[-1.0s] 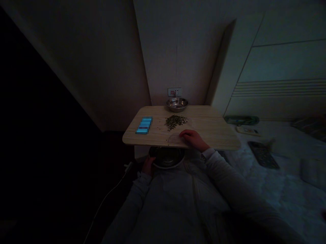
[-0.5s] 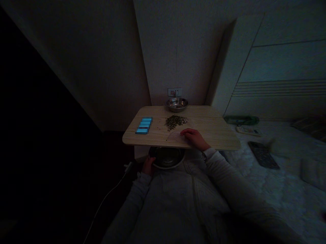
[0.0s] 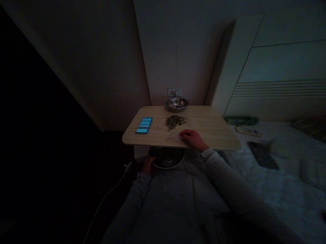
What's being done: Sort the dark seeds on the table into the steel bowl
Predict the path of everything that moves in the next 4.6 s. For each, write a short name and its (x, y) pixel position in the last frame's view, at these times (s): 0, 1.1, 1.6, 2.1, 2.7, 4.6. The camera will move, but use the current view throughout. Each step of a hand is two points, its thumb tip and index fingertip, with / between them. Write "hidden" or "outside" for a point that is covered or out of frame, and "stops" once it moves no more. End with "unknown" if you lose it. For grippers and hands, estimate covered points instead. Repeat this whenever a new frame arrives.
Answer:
translucent plastic scraper card: (174, 136) (174, 129) (168, 127) (168, 132) (167, 136) (169, 136)
right hand: (182, 136)/(178, 137) (181, 130)/(176, 126) (175, 130)/(171, 127) (176, 134)/(170, 132) (176, 139)/(170, 136) (173, 139)/(173, 135)

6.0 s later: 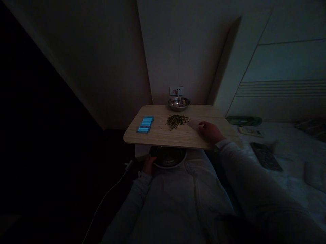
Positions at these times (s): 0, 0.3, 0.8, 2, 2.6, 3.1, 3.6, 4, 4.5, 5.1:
translucent plastic scraper card: (194, 125) (196, 123) (198, 120) (182, 126) (177, 128) (182, 130) (179, 135) (177, 132) (175, 131) (175, 130)
right hand: (199, 127)/(198, 126) (202, 124)/(200, 123) (203, 123)/(202, 121) (186, 125)/(183, 125) (183, 129)/(180, 130) (188, 132)/(185, 132) (186, 136)/(184, 137) (182, 133)/(181, 134) (179, 133)/(178, 134) (179, 134)/(178, 135)

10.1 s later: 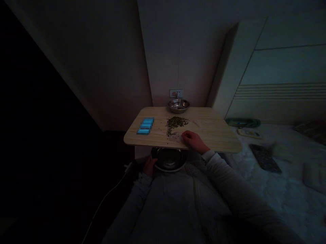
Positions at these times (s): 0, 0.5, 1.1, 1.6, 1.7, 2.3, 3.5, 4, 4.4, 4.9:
translucent plastic scraper card: (176, 137) (174, 137) (169, 141) (181, 132) (181, 133) (179, 135) (176, 137) (172, 138) (170, 142) (181, 131)
right hand: (182, 137)/(181, 139) (180, 137)/(178, 137) (176, 141)/(173, 141) (187, 132)/(186, 134) (187, 134)/(185, 135) (185, 135)/(183, 136) (182, 137)/(180, 137) (179, 138)/(176, 138) (177, 141)/(175, 142) (185, 132)/(184, 132)

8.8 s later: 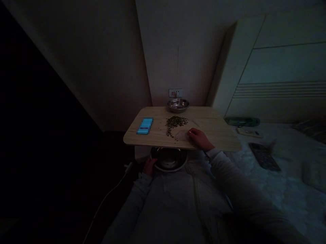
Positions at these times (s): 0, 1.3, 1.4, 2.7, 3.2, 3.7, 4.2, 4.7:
translucent plastic scraper card: (182, 135) (182, 135) (182, 135) (179, 141) (180, 136) stops
right hand: (188, 133)/(188, 136) (188, 134)/(188, 137) (188, 134)/(188, 137) (184, 139)/(186, 142) (186, 136)/(187, 139) stops

